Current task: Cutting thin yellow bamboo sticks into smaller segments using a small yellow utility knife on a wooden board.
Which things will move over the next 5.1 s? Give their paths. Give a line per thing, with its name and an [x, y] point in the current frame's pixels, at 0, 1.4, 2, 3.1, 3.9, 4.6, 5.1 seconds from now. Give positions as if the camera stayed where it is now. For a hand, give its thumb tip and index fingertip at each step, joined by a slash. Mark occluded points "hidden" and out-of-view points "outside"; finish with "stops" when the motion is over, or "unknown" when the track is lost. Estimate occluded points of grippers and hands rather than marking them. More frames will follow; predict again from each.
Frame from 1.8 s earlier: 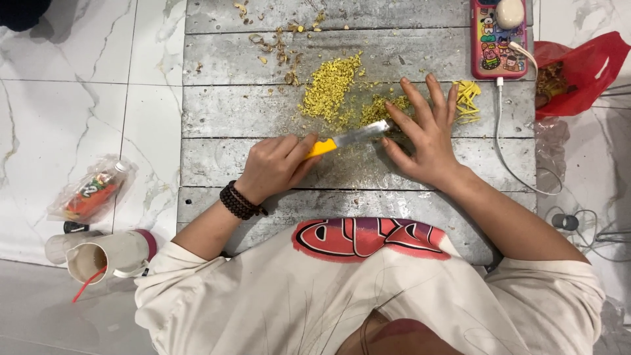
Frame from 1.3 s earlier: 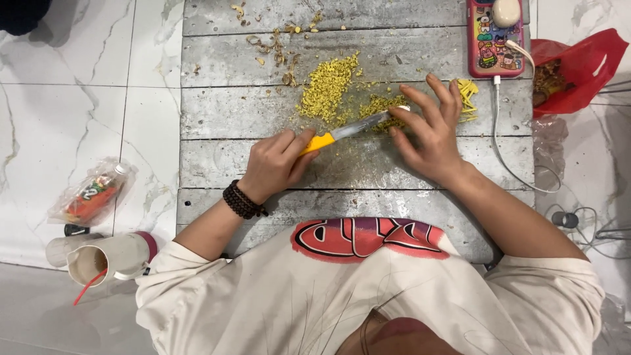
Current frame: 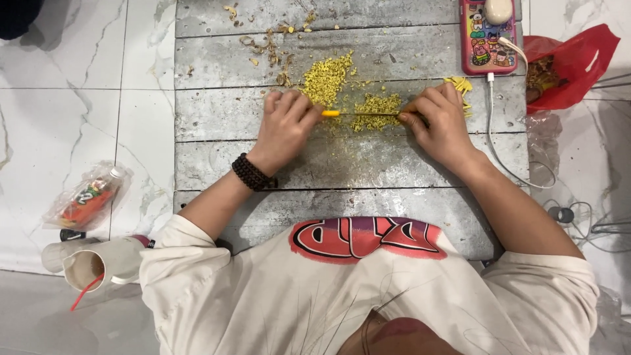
small knife with yellow handle: [343, 113] [348, 109] [347, 111] [349, 111] [350, 111] [350, 106] [351, 103]
left hand: [320, 113]/[318, 111] [325, 107]/[331, 105] [324, 108]/[331, 107] [327, 108]/[336, 107] [333, 109]/[341, 108] [332, 103]/[343, 100] [335, 102]/[342, 97]
right hand: [399, 115]/[407, 113] [403, 113]/[413, 115] [406, 117]/[415, 116] stops

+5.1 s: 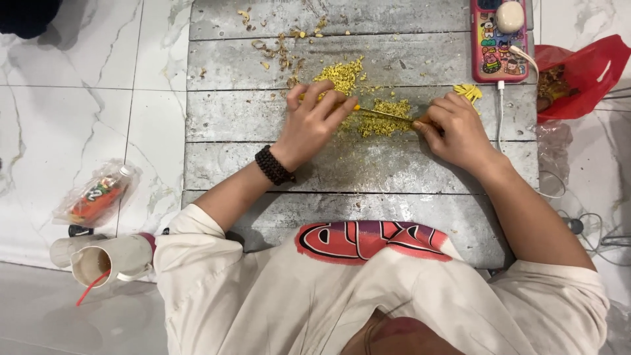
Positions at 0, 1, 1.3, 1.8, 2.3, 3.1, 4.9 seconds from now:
small knife with yellow handle: [361, 108] [360, 111] [357, 114] [359, 112] [359, 114] [362, 137] [348, 116]
left hand: [345, 107]/[352, 102] [345, 109]/[351, 108] [343, 113]/[348, 109] [345, 109]/[351, 108] [343, 111]/[351, 108] [341, 138]/[351, 136] [261, 140]/[277, 135]

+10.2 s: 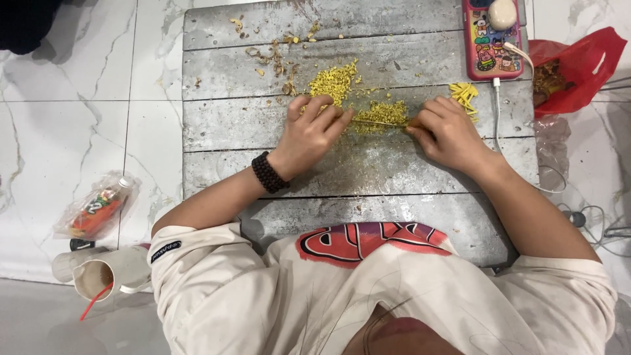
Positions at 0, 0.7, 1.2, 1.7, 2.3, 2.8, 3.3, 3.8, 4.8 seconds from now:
left hand: [340, 118]/[349, 115] [339, 118]/[345, 119] [332, 117]/[338, 111] [330, 112]/[340, 111] [330, 113]/[343, 109] [332, 116]/[343, 111] [332, 115]/[343, 114] [333, 121]/[341, 120] [340, 132]/[345, 128]

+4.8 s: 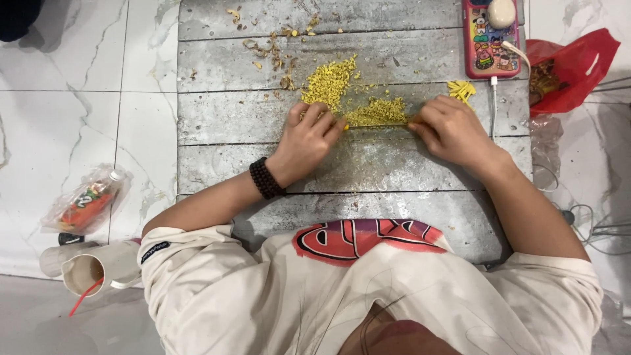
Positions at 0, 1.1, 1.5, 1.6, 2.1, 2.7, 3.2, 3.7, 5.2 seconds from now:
small knife with yellow handle: [352, 127] [349, 122] [351, 113] stops
left hand: [337, 128]/[342, 124] [333, 120]/[341, 116] [335, 112]/[341, 111] [339, 104]/[345, 102] [337, 104]/[342, 103] [342, 114]/[341, 113] [345, 115]/[344, 114] [340, 108]/[346, 107] [344, 108]/[348, 107]

